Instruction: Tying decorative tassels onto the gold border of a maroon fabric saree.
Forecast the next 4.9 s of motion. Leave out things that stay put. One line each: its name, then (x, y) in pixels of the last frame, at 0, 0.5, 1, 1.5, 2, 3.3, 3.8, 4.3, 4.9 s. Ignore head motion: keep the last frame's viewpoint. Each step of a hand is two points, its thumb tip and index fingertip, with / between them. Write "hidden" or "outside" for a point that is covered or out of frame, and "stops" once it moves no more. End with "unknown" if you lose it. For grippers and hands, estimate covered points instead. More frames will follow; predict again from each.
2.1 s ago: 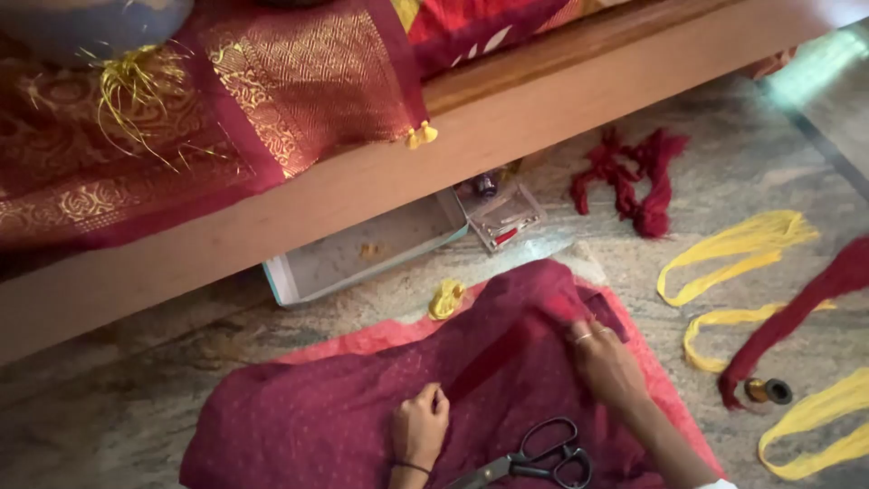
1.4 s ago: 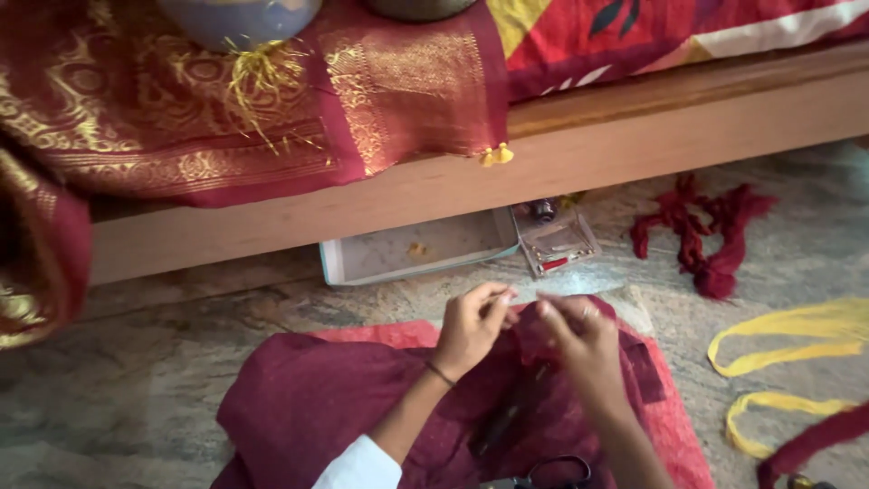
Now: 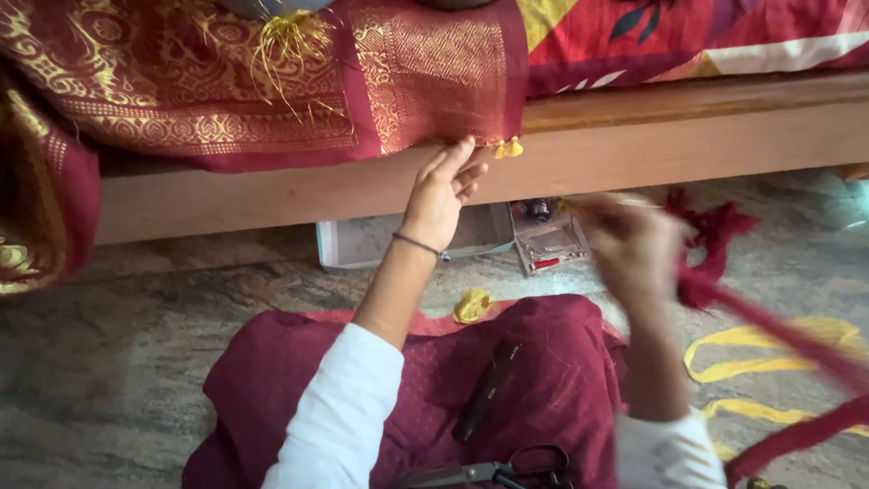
maroon thread bundle: (767, 323) (477, 213) (496, 218) (455, 241) (481, 185) (502, 122) (514, 88) (524, 83) (500, 240)
left hand: (464, 146)/(473, 143) (473, 151)/(474, 162) (471, 149)/(472, 162) (475, 154)/(467, 165) (494, 173)/(491, 136) (481, 155)/(509, 145) (481, 155)/(508, 146) (497, 158)/(502, 136) (477, 162)/(455, 179)
right hand: (590, 218)/(583, 200) (495, 175)/(494, 167) (491, 172)/(490, 166) (481, 165)/(521, 130) (498, 164)/(498, 155) outside unknown

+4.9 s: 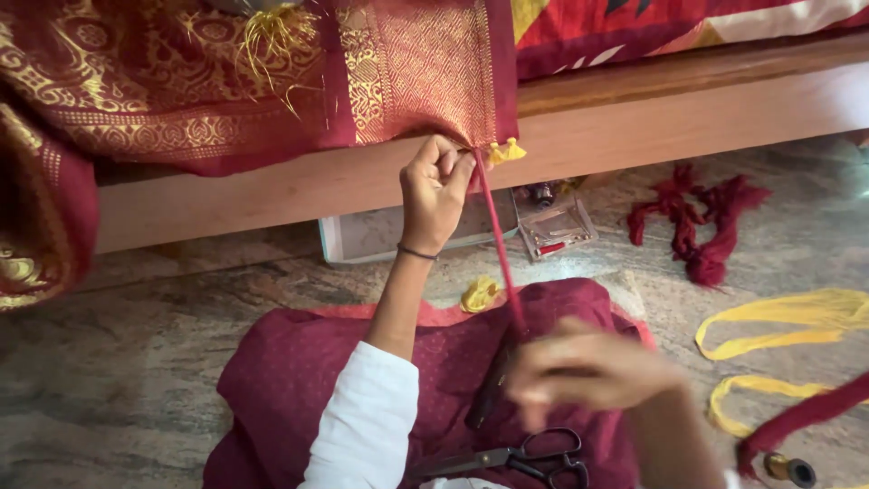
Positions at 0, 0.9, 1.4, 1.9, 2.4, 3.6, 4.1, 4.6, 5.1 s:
maroon thread bundle: (497, 234) (474, 155) (491, 184) (480, 179) (488, 208) (481, 186) (491, 223) (496, 171) (488, 219)
dark comb: (489, 387) (489, 387) (489, 387) (500, 379) (526, 203) (579, 186) (582, 266) (525, 396) (525, 396)
left hand: (471, 153)/(450, 172) (465, 155)/(456, 141) (483, 146)/(494, 153) (475, 140)/(482, 152) (479, 141)/(491, 148) (496, 141)/(499, 147) (489, 155)/(497, 171) (494, 169)/(497, 173) (482, 159)/(488, 159)
right hand: (530, 386)/(523, 392) (476, 147)/(468, 148) (510, 207)/(517, 195) (497, 380)/(484, 375) (547, 228)/(536, 202) (561, 165)/(538, 160) (553, 276)/(548, 270) (509, 167)/(495, 162) (496, 175)/(481, 181)

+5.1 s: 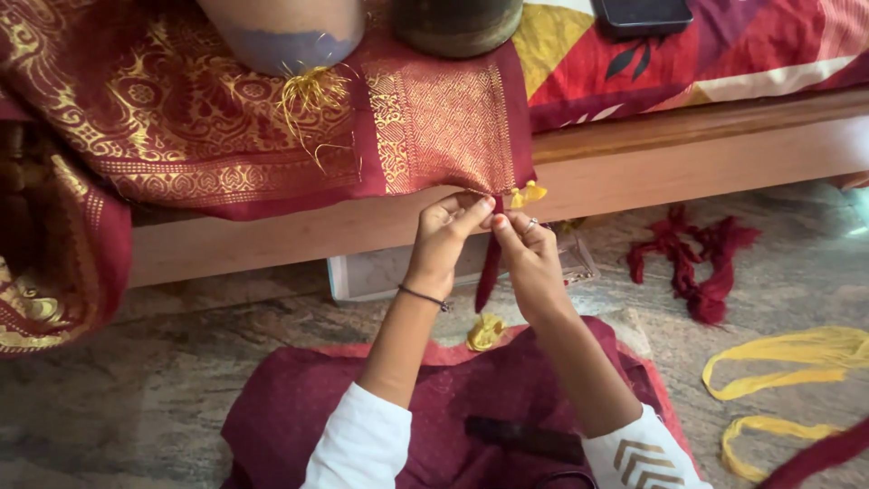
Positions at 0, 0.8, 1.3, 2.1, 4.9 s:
maroon thread bundle: (490, 261) (492, 248) (489, 246) (507, 218) (487, 247)
left hand: (484, 204)/(490, 204) (498, 211)/(495, 206) (494, 200)/(506, 204) (508, 200)/(497, 196) (502, 193)/(505, 192)
right hand: (498, 219)/(484, 225) (512, 212)/(502, 205) (504, 213)/(492, 217) (390, 148)/(384, 154) outside/(691, 467)

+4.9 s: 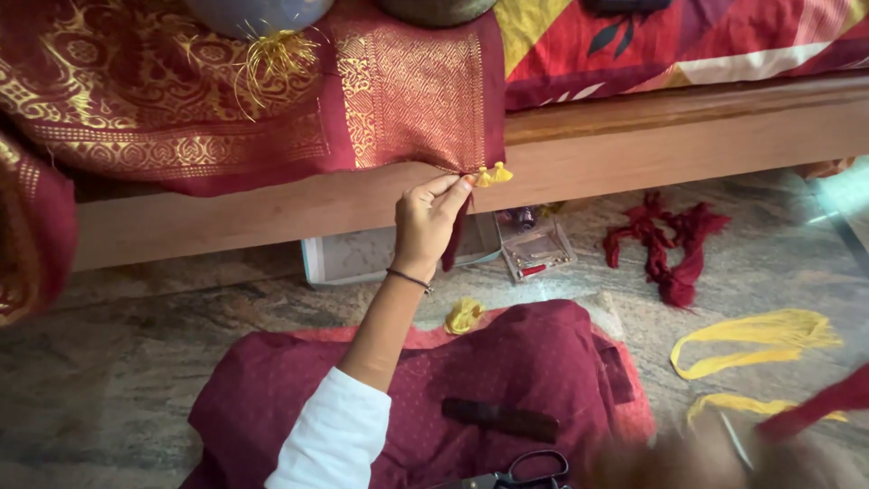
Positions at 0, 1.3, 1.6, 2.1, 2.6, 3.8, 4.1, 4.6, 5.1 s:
maroon thread bundle: (454, 234) hidden hidden (462, 210) hidden hidden (456, 190) (464, 191) (465, 210)
gold thread strand: hidden (446, 171) (435, 181) (456, 180) (441, 181) (441, 177) (450, 179) (469, 179) (470, 184)
left hand: (468, 179)/(471, 178) (461, 189)/(464, 194) (460, 190)/(456, 189) (456, 188)/(466, 190) (460, 191)/(455, 189) (453, 190)/(449, 187) (451, 191)/(450, 189) (468, 187)/(464, 187) (466, 188)/(465, 200)
right hand: (646, 473)/(622, 445) (434, 151)/(432, 154) (428, 167)/(432, 161) (469, 191)/(464, 179) (440, 166)/(442, 163) (432, 175)/(435, 167) (464, 190)/(446, 179) (489, 191)/(481, 176) (485, 193)/(486, 193)

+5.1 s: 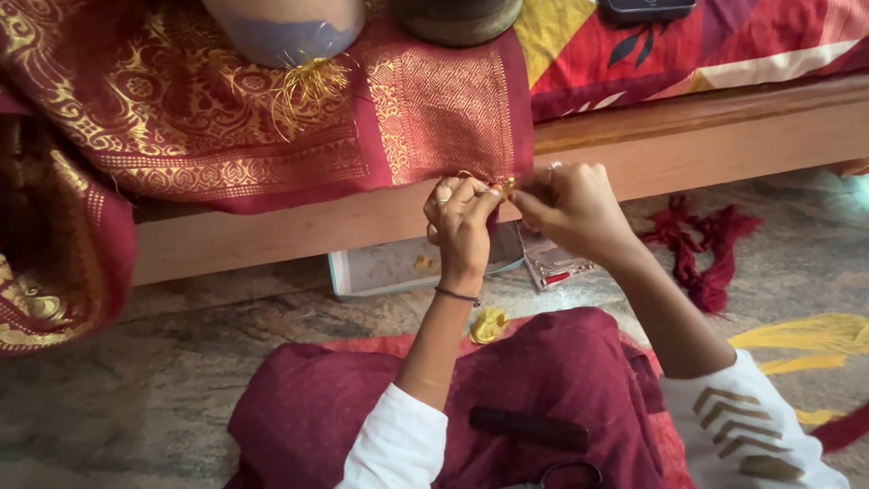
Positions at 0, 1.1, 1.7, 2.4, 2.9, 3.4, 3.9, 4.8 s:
maroon thread bundle: (494, 212) (498, 237) (484, 253) (495, 235) (500, 243) (494, 259) (505, 240) (505, 236)
left hand: (496, 190)/(495, 203) (498, 195)/(492, 199) (501, 200)/(496, 205) (492, 192)/(490, 190) (500, 194)/(504, 187) (510, 188)/(504, 186) (493, 179)/(487, 183) (499, 178)/(497, 176)
right hand: (516, 194)/(517, 195) (513, 196)/(508, 196) (514, 192)/(508, 192) (520, 197)/(520, 195) (518, 197)/(518, 192) (514, 195)/(514, 183) (528, 193)/(528, 193) (518, 180)/(519, 164)

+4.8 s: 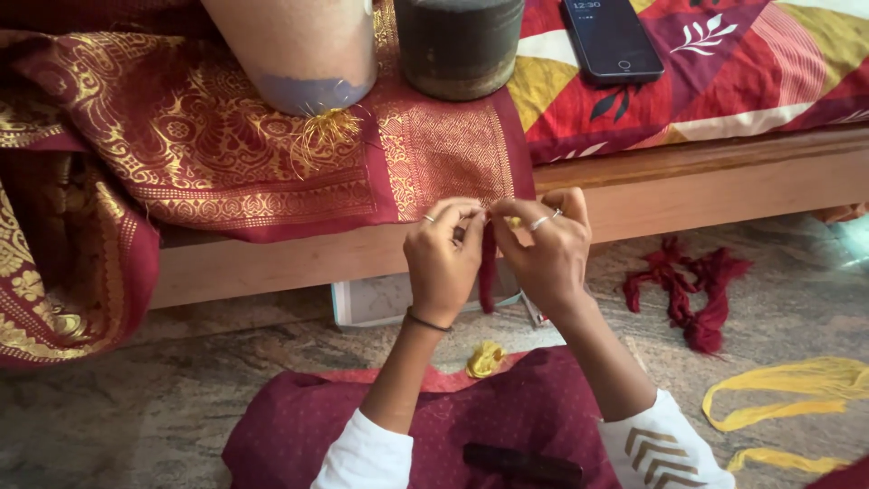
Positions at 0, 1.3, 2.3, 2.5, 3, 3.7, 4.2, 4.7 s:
maroon thread bundle: (487, 269) (487, 269) (479, 228) (475, 228) (486, 260) (484, 254) (483, 276) (481, 265)
black-handled scissors: outside outside outside outside outside (669, 377) (627, 358) (614, 342)
gold thread strand: (487, 213) (494, 214) (482, 216) (466, 207) (477, 218) stops
left hand: (482, 214)/(479, 213) (473, 206)/(475, 212) (492, 229)/(478, 193) (487, 231)/(467, 208) (476, 220)/(471, 225) (479, 219)/(476, 222) (462, 222)/(471, 231) (464, 221)/(472, 229)
right hand: (499, 217)/(499, 202) (523, 214)/(528, 211) (509, 340)/(507, 337) outside outside (602, 383)/(622, 402) (590, 361)/(610, 391) (576, 351)/(598, 372)

